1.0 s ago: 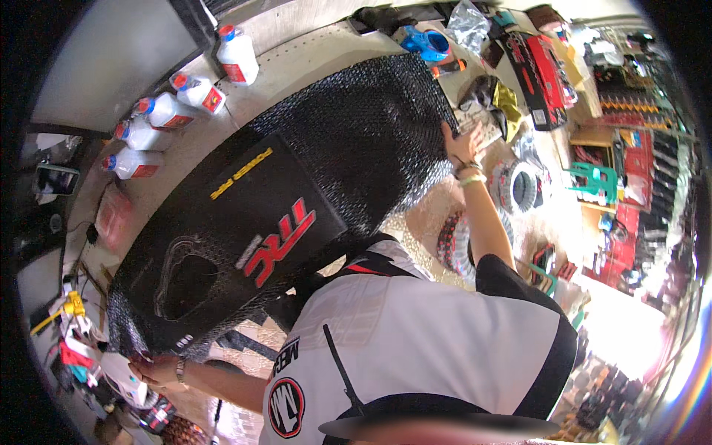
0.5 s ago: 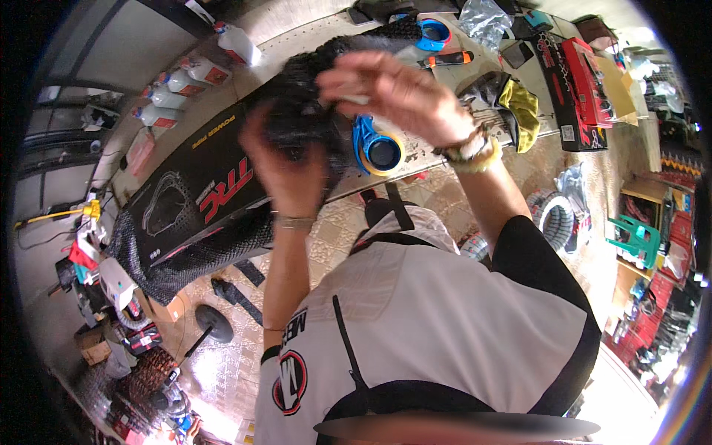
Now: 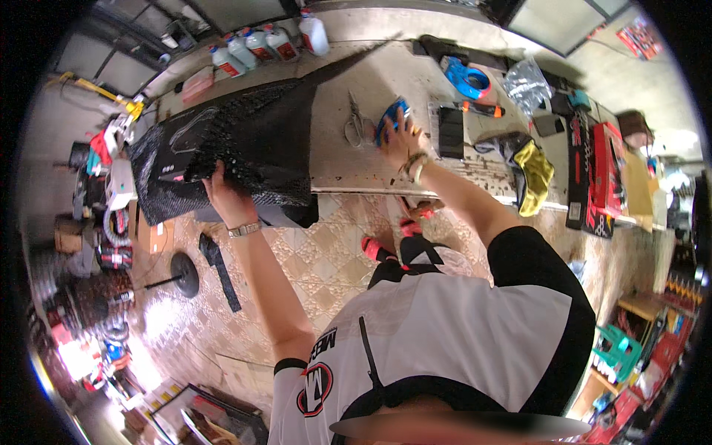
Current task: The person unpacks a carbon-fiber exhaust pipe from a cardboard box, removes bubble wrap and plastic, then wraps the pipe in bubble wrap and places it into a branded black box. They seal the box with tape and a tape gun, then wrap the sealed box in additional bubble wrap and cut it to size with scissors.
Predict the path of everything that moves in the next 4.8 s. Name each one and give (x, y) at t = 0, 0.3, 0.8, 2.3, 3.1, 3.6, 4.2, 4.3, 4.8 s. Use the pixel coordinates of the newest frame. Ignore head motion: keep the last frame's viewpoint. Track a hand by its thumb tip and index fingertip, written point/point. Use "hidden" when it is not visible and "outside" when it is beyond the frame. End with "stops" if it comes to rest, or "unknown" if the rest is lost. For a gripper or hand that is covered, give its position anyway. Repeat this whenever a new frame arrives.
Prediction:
black bubble wrap sheet: (265, 139) (324, 116) (366, 147) (395, 162) (372, 151) (343, 152) (304, 179) (296, 180) (263, 179)
silver scissors: (356, 123) hidden hidden (502, 201) (382, 192) (358, 192) (331, 194) (318, 193) (297, 191)
blue tape dispenser with yellowish roll: (392, 120) (406, 59) stops
left hand: (232, 168)/(222, 155) (283, 194)/(270, 176) (392, 198)/(395, 195) (454, 202)/(454, 195) (474, 191)/(475, 192) (312, 216)/(327, 208) (324, 211)/(330, 213) (327, 212)/(332, 214) (264, 212)/(277, 207)
right hand: (378, 147)/(386, 116) (364, 109)/(368, 87) (419, 129)/(414, 134) (505, 198)/(512, 205) (375, 192)/(399, 192) (353, 192)/(370, 195) (325, 197)/(345, 197) (312, 196)/(331, 196) (296, 193)/(306, 194)

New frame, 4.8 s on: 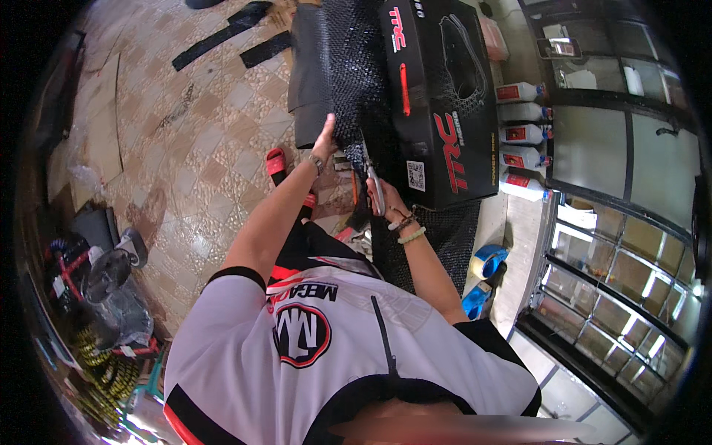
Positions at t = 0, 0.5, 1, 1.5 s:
black bubble wrap sheet: (373, 117) (365, 92) (359, 74) (355, 28)
silver scissors: (373, 181) (371, 162) (358, 39) (358, 46)
left hand: (332, 124)/(334, 131) (340, 129)/(329, 130) (328, 116)/(328, 119) (321, 21)/(313, 29)
right hand: (370, 179)/(369, 190) (366, 154)/(362, 168) (351, 36)/(354, 57) (352, 41)/(355, 60)

